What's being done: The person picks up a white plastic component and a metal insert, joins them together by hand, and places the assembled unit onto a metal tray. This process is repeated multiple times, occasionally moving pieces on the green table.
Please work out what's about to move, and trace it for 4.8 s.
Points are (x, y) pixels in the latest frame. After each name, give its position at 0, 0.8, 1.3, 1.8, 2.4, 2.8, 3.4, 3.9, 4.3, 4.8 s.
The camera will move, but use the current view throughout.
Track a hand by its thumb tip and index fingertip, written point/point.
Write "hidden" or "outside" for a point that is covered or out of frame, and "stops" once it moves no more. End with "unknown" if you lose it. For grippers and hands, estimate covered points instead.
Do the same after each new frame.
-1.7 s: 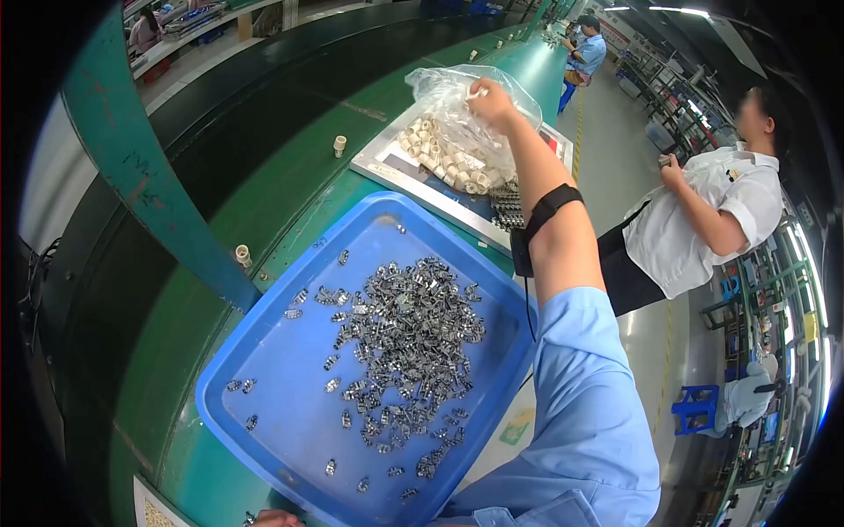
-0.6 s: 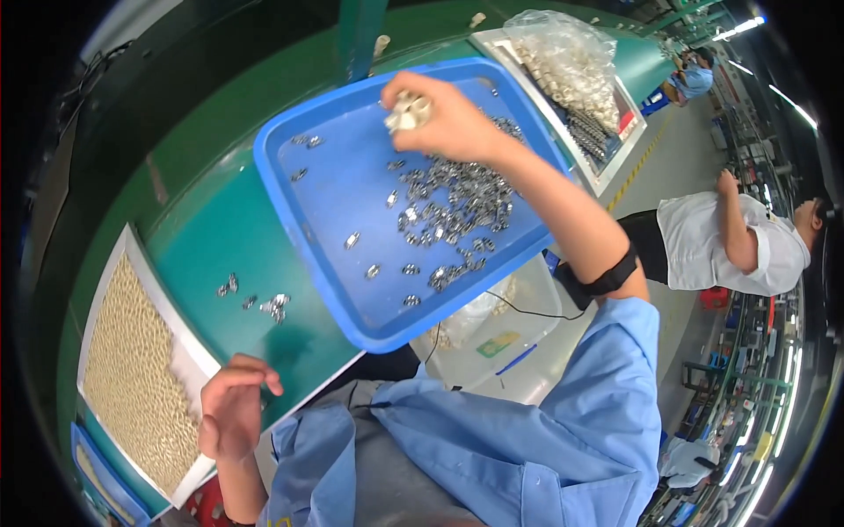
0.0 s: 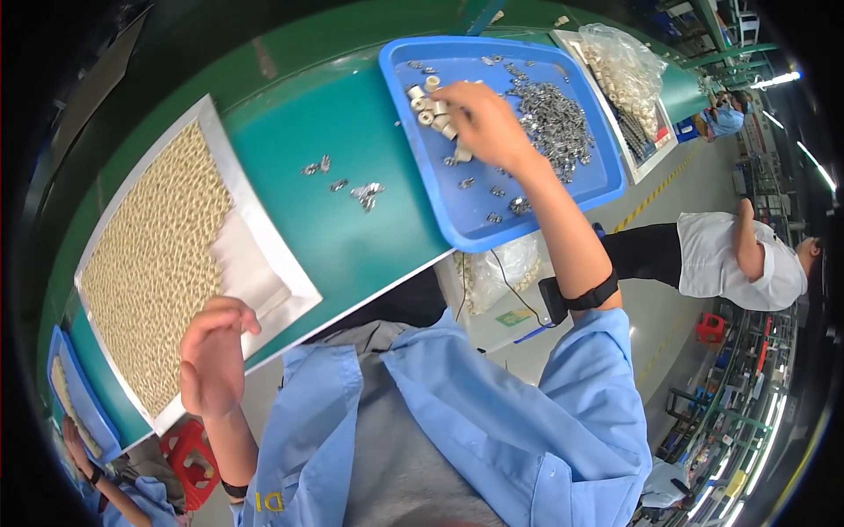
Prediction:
handful of white plastic caps: (435, 112) (453, 117) stops
cream slotted plastic core: hidden (213, 275) (233, 282) (252, 330) (280, 341) (289, 342) (295, 355) (297, 354) (292, 326) (303, 295)
small metal insert: hidden hidden (363, 205) (294, 286) (285, 340) (295, 342) (305, 352) (301, 351) (295, 324) (307, 294)
left hand: (180, 366)/(236, 315) (221, 274)/(209, 266) (240, 286)/(227, 279) (261, 339)/(241, 320) (282, 348)/(263, 331) (293, 349)/(275, 331) (307, 365)/(292, 338) (303, 382)/(294, 340) (291, 348)/(284, 308) (302, 309)/(303, 281)
right hand: (451, 115)/(434, 100) (387, 219)/(384, 199) (383, 209)/(369, 199) (308, 288)/(296, 272) (300, 343)/(299, 327) (314, 346)/(317, 331) (319, 359)/(334, 341) (306, 368)/(316, 344) (367, 255)/(372, 246) (466, 158)/(468, 146)

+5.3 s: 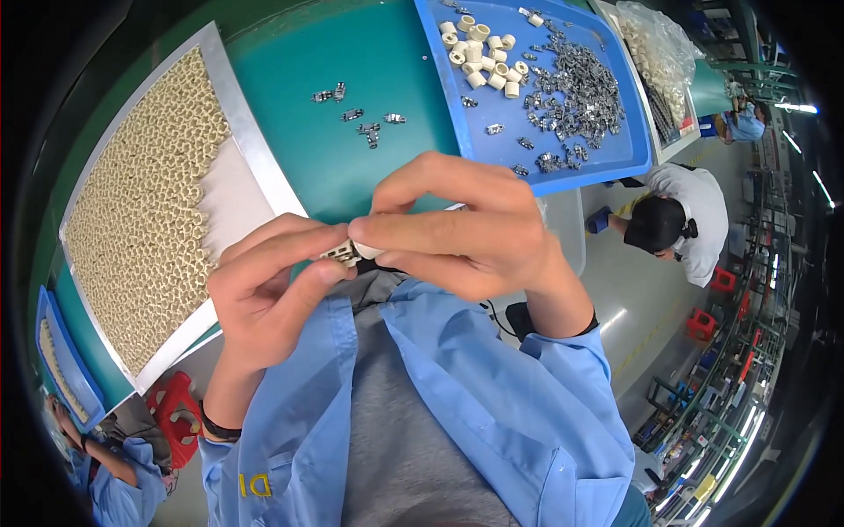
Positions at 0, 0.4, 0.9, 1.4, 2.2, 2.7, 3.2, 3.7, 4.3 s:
cream slotted plastic core: (340, 254) (347, 278) (354, 286) hidden hidden hidden hidden hidden hidden
white cylindrical plastic cap: (368, 246) (363, 275) (369, 282) (375, 201) (386, 116) outside outside stops
white cylindrical plastic cap: hidden hidden hidden hidden hidden outside outside outside (464, 52)
left hand: (333, 268)/(342, 233) (331, 293)/(341, 259) (341, 296)/(355, 265) (336, 261)/(351, 221) (366, 147)/(375, 123) outside outside outside (446, 50)/(466, 37)
right hand: (382, 252)/(370, 226) (383, 273)/(375, 269) (388, 292)/(380, 291) (373, 254)/(363, 246) (474, 138)/(460, 116) (471, 112)/(474, 103) (479, 113)/(486, 112) (480, 128)/(486, 116) (540, 150)/(549, 140)

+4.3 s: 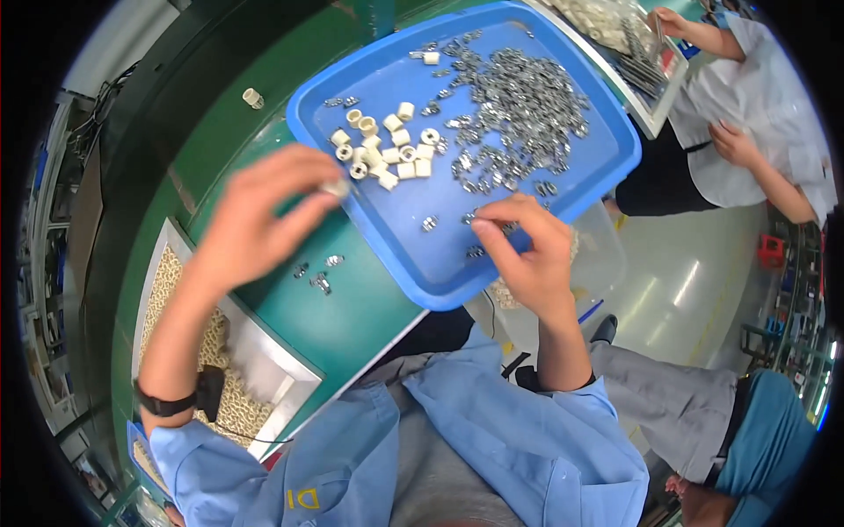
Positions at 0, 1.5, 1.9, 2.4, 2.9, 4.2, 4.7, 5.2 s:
white cylindrical plastic cap: (336, 188) (424, 222) stops
cream slotted plastic core: (153, 69) (153, 69) (156, 80) (163, 108) outside (253, 451) (243, 460) (236, 440)
small metal insert: (471, 217) (615, 134) (614, 150) (620, 196) (518, 328) (362, 325) stops
left hand: (319, 197)/(329, 170) (140, 87)/(137, 71) (146, 78)/(147, 73) (158, 120)/(166, 99) (287, 523)/outside (257, 462)/(244, 425) (242, 455)/(231, 415) (243, 441)/(228, 418)
right hand: (474, 231)/(477, 218) (627, 145)/(616, 125) (621, 159)/(613, 144) (630, 208)/(624, 188) (526, 335)/(531, 320) (377, 330)/(364, 319) stops

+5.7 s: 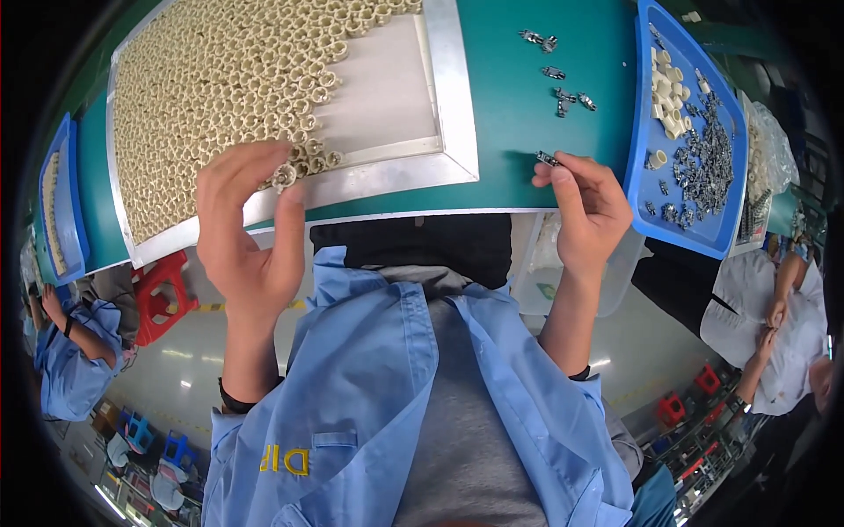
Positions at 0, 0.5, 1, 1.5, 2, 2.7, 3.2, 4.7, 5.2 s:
white cylindrical plastic cap: (657, 159) (657, 159) (657, 159) (657, 159) (657, 159) (657, 159) hidden (515, 263) (493, 197)
cream slotted plastic core: (283, 175) (288, 133) (409, 233) (441, 269) (453, 269) (456, 255) (443, 181) (540, 274) (514, 206)
small metal insert: (546, 159) (541, 151) (465, 240) (482, 281) (475, 274) (462, 251) (448, 181) hidden hidden
left hand: (290, 184)/(283, 153) (296, 142)/(295, 106) (406, 229)/(401, 200) (429, 259)/(451, 247) (440, 265)/(469, 247) (448, 259)/(459, 236) (445, 204)/(445, 164) (514, 269)/(554, 247) (516, 224)/(526, 187)
right hand: (556, 172)/(557, 155) (548, 165)/(550, 148) (482, 258)/(496, 234) (505, 294)/(517, 287) (503, 288)/(517, 276) (483, 266)/(481, 236) (667, 162)/(675, 148) (568, 252)/(586, 271) (532, 180)/(543, 198)

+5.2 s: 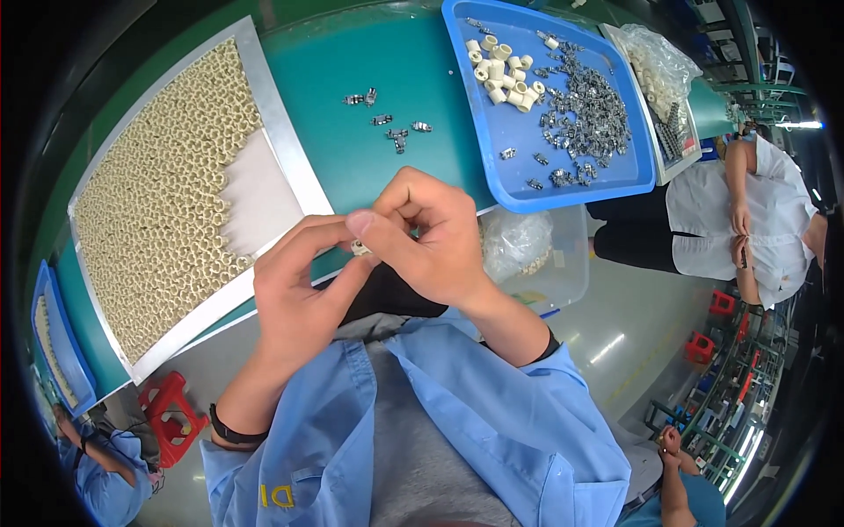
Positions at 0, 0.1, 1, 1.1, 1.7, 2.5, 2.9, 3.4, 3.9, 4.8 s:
white cylindrical plastic cap: (363, 245) (363, 240) outside outside hidden hidden hidden hidden hidden hidden
cream slotted plastic core: hidden hidden hidden hidden hidden hidden hidden (295, 195) (336, 243) (350, 279)
small metal insert: hidden hidden (514, 151) (514, 151) (514, 151) (506, 156) (477, 158) (414, 166) (363, 240) (367, 289)
white cylindrical plastic cap: hidden hidden hidden hidden hidden (527, 157) (533, 158) (467, 169) (440, 223) (429, 247)
white cylindrical plastic cap: hidden hidden (526, 101) (524, 102) (516, 116) stops
left hand: (372, 261)/(360, 230) (371, 257)/(357, 225) outside outside (292, 80)/(297, 66) (231, 164)/(223, 146) (233, 144)/(225, 134) (286, 207)/(294, 177) (328, 263)/(334, 222) (346, 298)/(356, 251)
right hand: (359, 222)/(378, 232) (364, 217)/(375, 219) (527, 117)/(535, 98) (521, 114)/(528, 93) (527, 134)/(528, 135) (519, 159)/(517, 150) (515, 160)/(521, 158) (420, 172)/(418, 161) (382, 236)/(374, 222) (368, 266)/(363, 256)

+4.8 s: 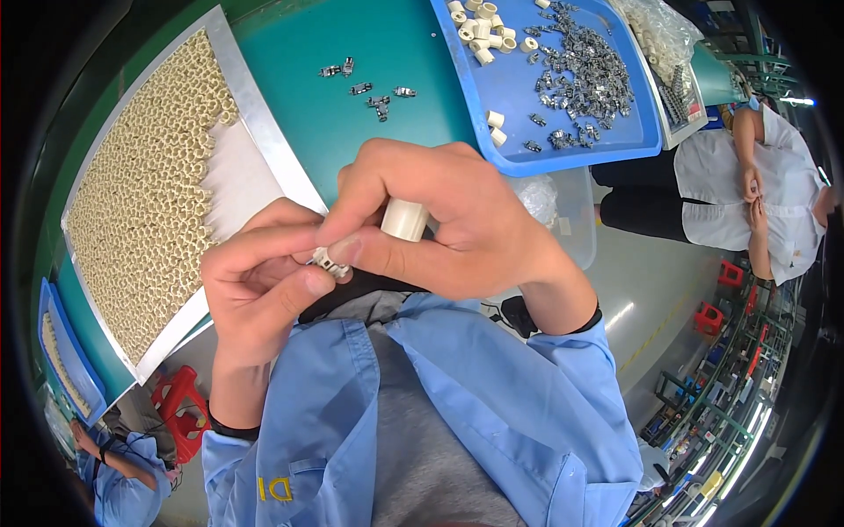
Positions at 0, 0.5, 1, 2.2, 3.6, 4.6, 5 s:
cream slotted plastic core: (324, 260) (329, 273) hidden (332, 326) (338, 237) (363, 227) (368, 227)
small metal insert: (340, 270) (341, 284) hidden hidden (351, 234) (381, 222) hidden
white cylindrical plastic cap: (405, 219) (422, 239) (416, 309) hidden (410, 198) (420, 192) (404, 215)
left hand: (323, 280)/(328, 229) (311, 293)/(320, 240) (314, 324)/(315, 275) (318, 347)/(314, 314) (329, 257)/(329, 218) (353, 249)/(355, 206) (349, 243)/(355, 208)
right hand: (339, 245)/(331, 234) (343, 278)/(352, 249) (323, 333)/(330, 297) (354, 393)/(353, 339) (404, 186)/(388, 203) (441, 191)/(437, 180) (404, 229)/(413, 194)

